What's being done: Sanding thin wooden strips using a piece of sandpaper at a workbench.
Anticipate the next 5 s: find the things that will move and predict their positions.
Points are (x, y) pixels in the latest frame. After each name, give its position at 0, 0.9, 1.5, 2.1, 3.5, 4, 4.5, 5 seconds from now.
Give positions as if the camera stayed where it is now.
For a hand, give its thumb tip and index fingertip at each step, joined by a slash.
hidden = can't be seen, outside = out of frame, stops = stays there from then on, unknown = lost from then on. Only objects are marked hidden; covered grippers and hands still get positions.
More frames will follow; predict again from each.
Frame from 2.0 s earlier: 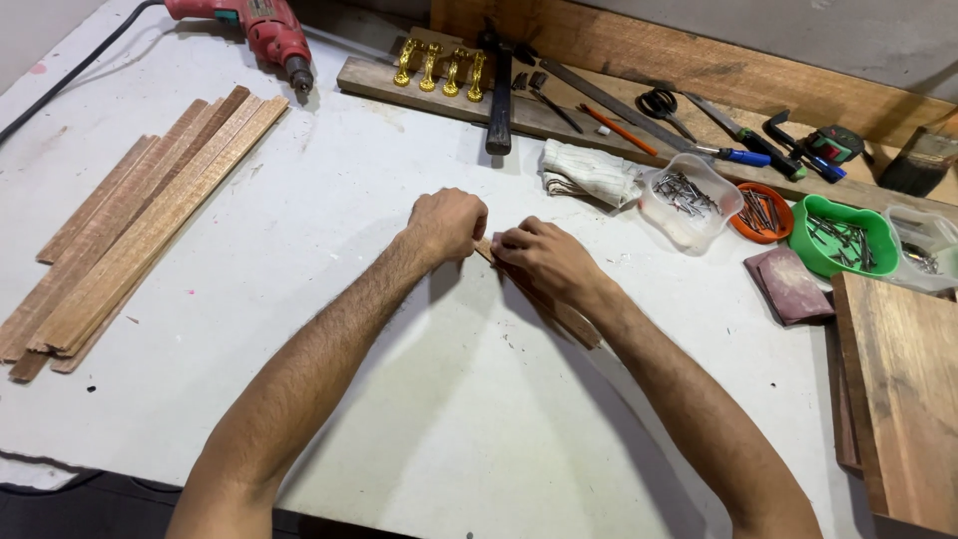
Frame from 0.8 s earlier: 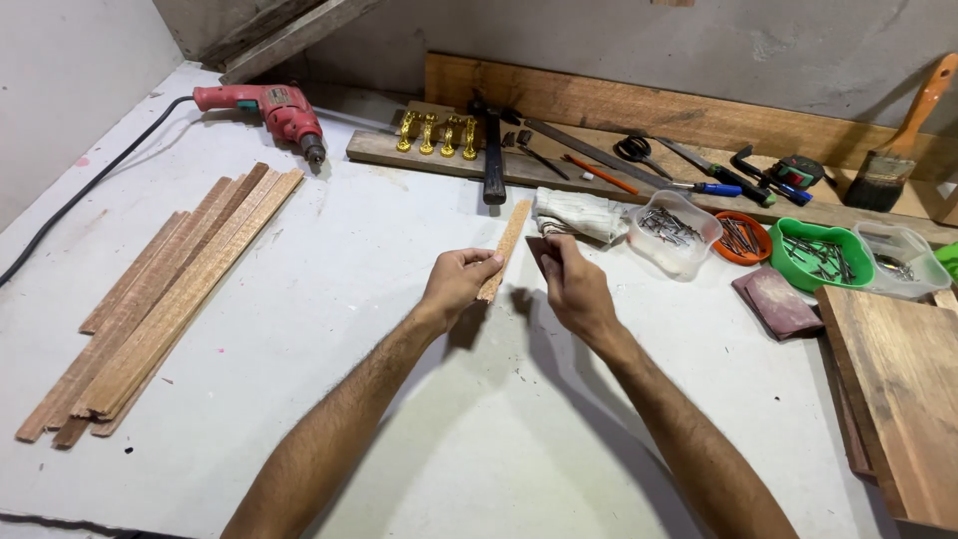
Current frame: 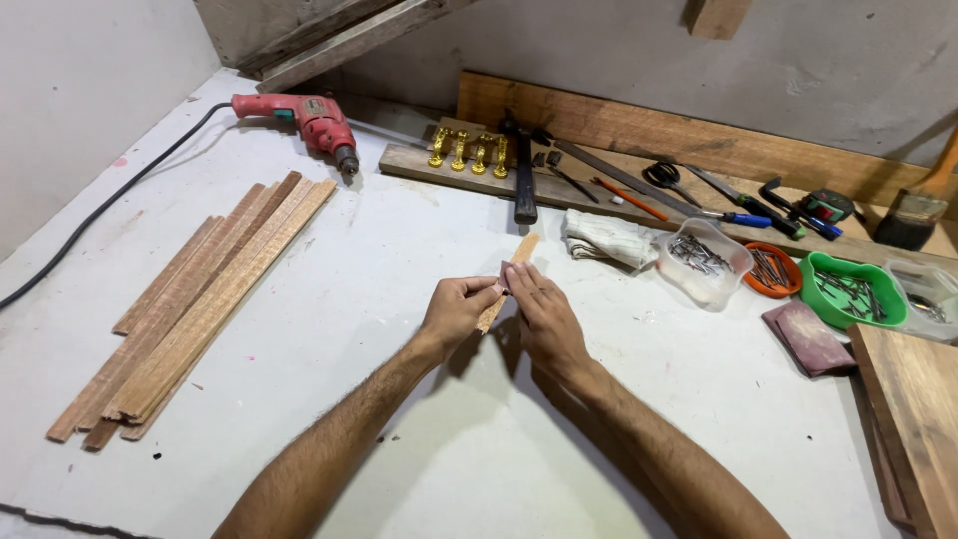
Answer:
short light wooden strip: (507, 283) (476, 295) (484, 292) (483, 294) (486, 290) (488, 290) (487, 294) (494, 295)
small folded maroon sandpaper: (510, 275) (501, 250) (516, 243) (512, 245) (515, 252) (508, 265) (508, 271) (510, 278)
left hand: (497, 289)/(505, 283) (470, 301)/(475, 292) (473, 303)/(477, 294) (472, 308)/(469, 313) (474, 303)/(476, 299) (477, 304)/(480, 299) (480, 300)/(481, 296) (486, 303)/(488, 298)
right hand: (527, 299)/(514, 269) (516, 267)/(500, 240) (536, 265)/(516, 237) (518, 264)/(507, 239) (532, 283)/(515, 249) (525, 297)/(510, 254) (526, 305)/(510, 265) (531, 314)/(514, 271)

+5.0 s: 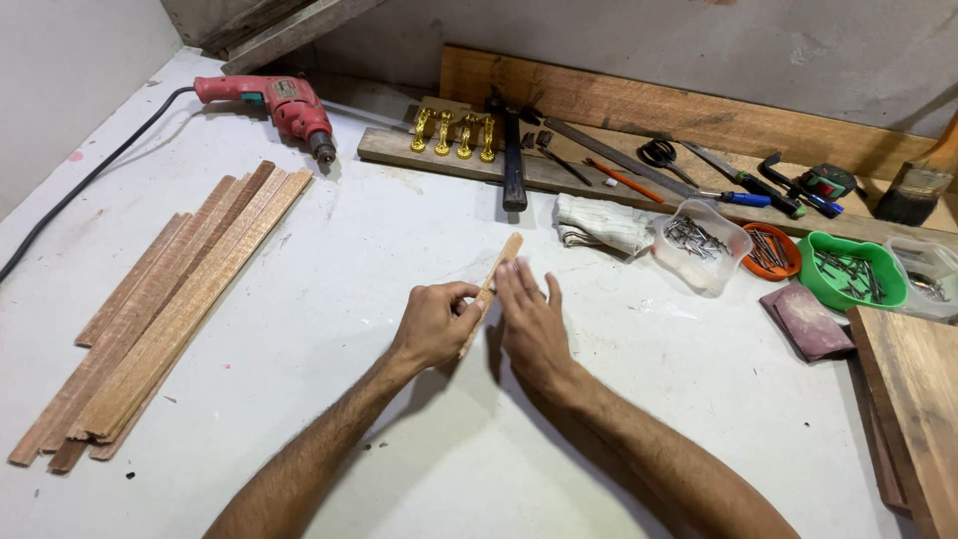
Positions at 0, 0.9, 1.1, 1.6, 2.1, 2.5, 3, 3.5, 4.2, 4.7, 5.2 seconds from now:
short light wooden strip: (486, 293) (477, 300) (476, 296) (461, 291) (466, 291) (473, 276) (491, 263) (463, 290) (467, 265) (474, 277) (474, 287)
small folded maroon sandpaper: (503, 274) (504, 254) (488, 271) (472, 274) (475, 269) (518, 234) (500, 312) (509, 332) (529, 267) (507, 248) (505, 255)
left hand: (478, 302)/(480, 296) (467, 305)/(471, 297) (463, 306)/(464, 300) (448, 301)/(452, 295) (453, 301)/(457, 297) (463, 296)/(464, 285) (498, 292)/(492, 288) (457, 305)/(457, 276) (452, 279)/(469, 291) (461, 289)/(476, 302) (464, 302)/(472, 316)
right hand: (526, 311)/(507, 266) (525, 286)/(503, 251) (519, 305)/(488, 267) (489, 305)/(467, 270) (494, 294)/(472, 264) (523, 244)/(514, 222) (496, 263)/(487, 249) (479, 297)/(465, 279) (523, 260)/(517, 246) (514, 275)/(486, 261) (495, 295)/(484, 258)

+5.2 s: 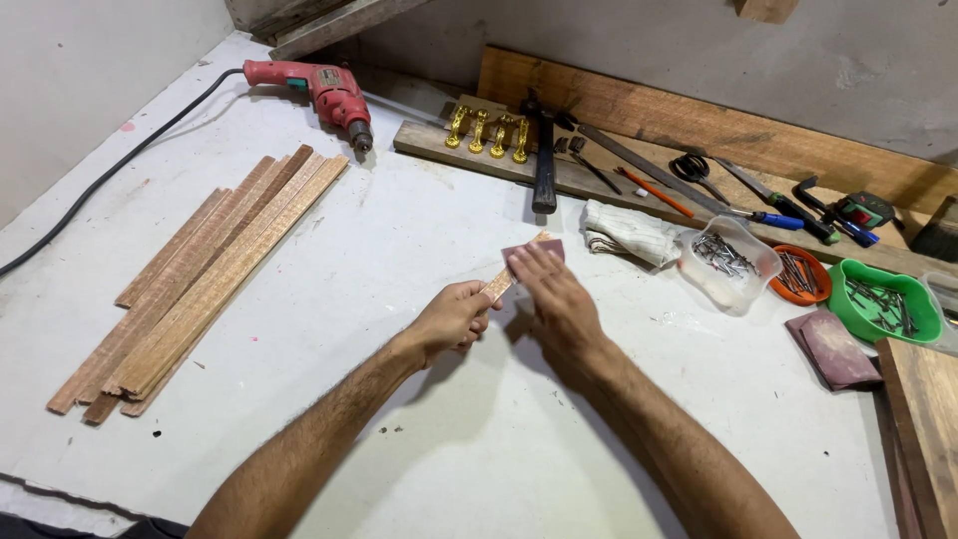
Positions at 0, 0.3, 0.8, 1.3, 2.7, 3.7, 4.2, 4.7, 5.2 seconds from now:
small folded maroon sandpaper: (533, 255) (520, 265) (509, 271) (522, 251) (522, 244) (523, 258) (502, 273) (508, 267) (522, 268)
left hand: (488, 297)/(496, 312) (484, 292)/(490, 308) (478, 293)/(485, 307) (476, 292)/(482, 304) (475, 292)/(470, 307) stops
right hand: (518, 293)/(512, 256) (511, 298)/(499, 262) (507, 301)/(492, 275) (520, 279)/(502, 253) (530, 266)/(515, 239) (528, 286)/(524, 255) (514, 294)/(510, 265) (528, 288)/(512, 259) (528, 291)/(511, 265)

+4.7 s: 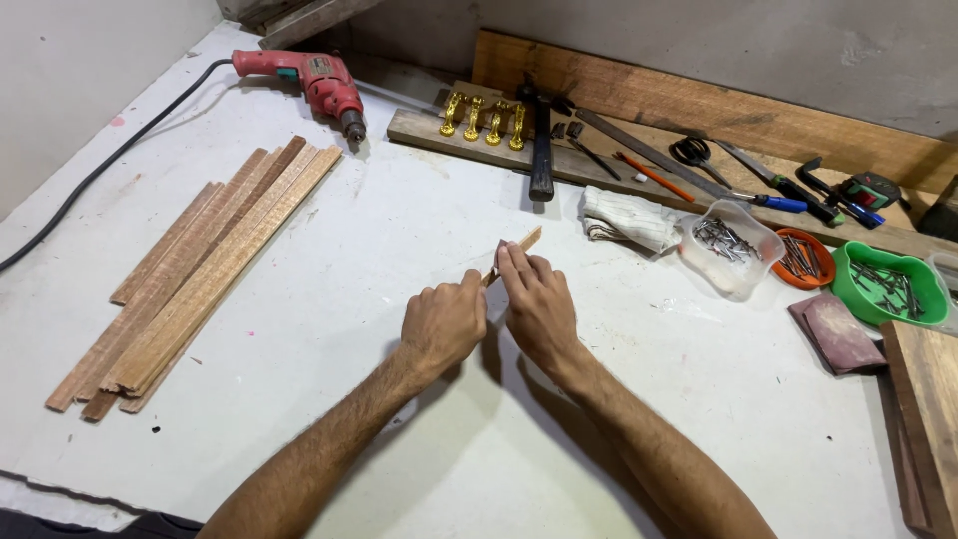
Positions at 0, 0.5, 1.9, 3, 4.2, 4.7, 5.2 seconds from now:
short light wooden strip: (491, 275) (493, 271) (547, 274) (491, 225) (160, 234) (138, 265) (156, 243)
small folded maroon sandpaper: (504, 253) (521, 252) (600, 263) (635, 270) (650, 281) stops
left hand: (478, 290)/(472, 291) (478, 285)/(469, 289) (519, 275)/(506, 279) (474, 258)/(468, 248) (163, 259)/(144, 232) (131, 252)/(121, 244) (239, 252)/(231, 245)
right hand: (526, 274)/(509, 245) (526, 278)/(508, 251) (584, 280)/(579, 251) (640, 267)/(647, 239) (200, 199)/(185, 192) (190, 213)/(172, 203) (289, 208)/(283, 193)

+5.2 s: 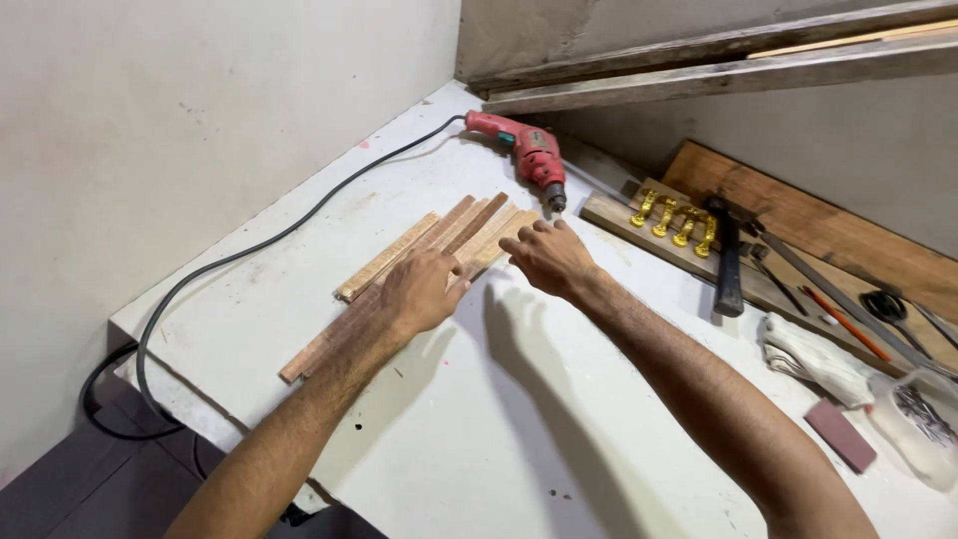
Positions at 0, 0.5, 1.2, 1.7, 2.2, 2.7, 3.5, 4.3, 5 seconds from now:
left hand: (466, 287)/(457, 277) (623, 345)/(608, 326) (915, 488)/(895, 464) outside outside outside outside outside outside
right hand: (510, 259)/(506, 243) (651, 330)/(649, 311) outside outside outside outside outside outside outside

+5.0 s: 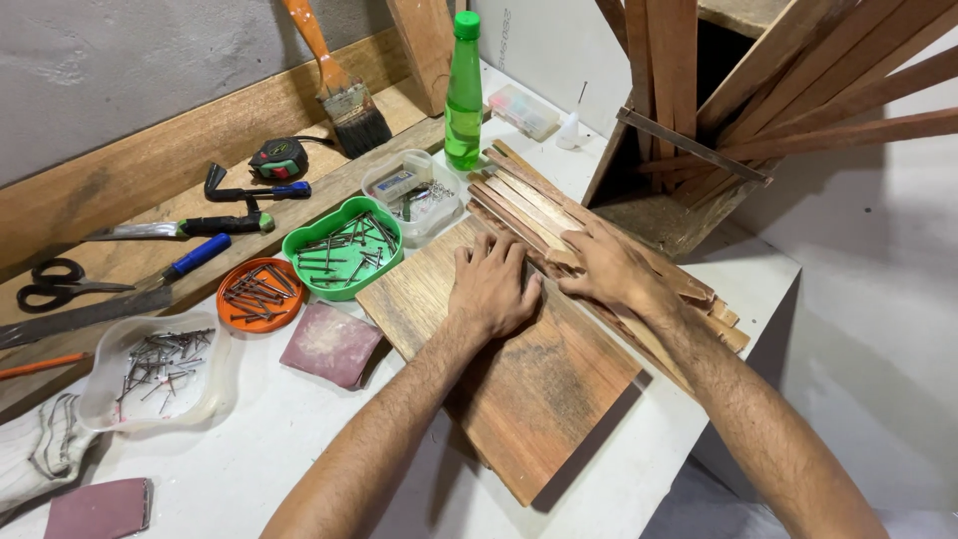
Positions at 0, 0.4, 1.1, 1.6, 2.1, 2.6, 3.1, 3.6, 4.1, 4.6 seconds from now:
small folded maroon sandpaper: (99, 509) (99, 509) (99, 509) (99, 509) (99, 509) (99, 509) (99, 509) (99, 509) (88, 521) outside
short reddish-brown wooden strip: hidden hidden hidden hidden (592, 240) (512, 255) (311, 394) outside outside outside
left hand: (536, 279)/(518, 255) (538, 280)/(519, 255) (537, 280)/(517, 254) (538, 282)/(519, 255) (544, 285)/(532, 251) (511, 281)/(507, 274) (305, 406)/(316, 396) outside outside outside
right hand: (557, 286)/(566, 234) (589, 250)/(589, 229) (576, 257)/(586, 243) (579, 236)/(581, 222) (565, 247)/(562, 210) (505, 199)/(487, 211) (333, 302)/(330, 273) (68, 485)/(79, 454) outside/(72, 510) outside

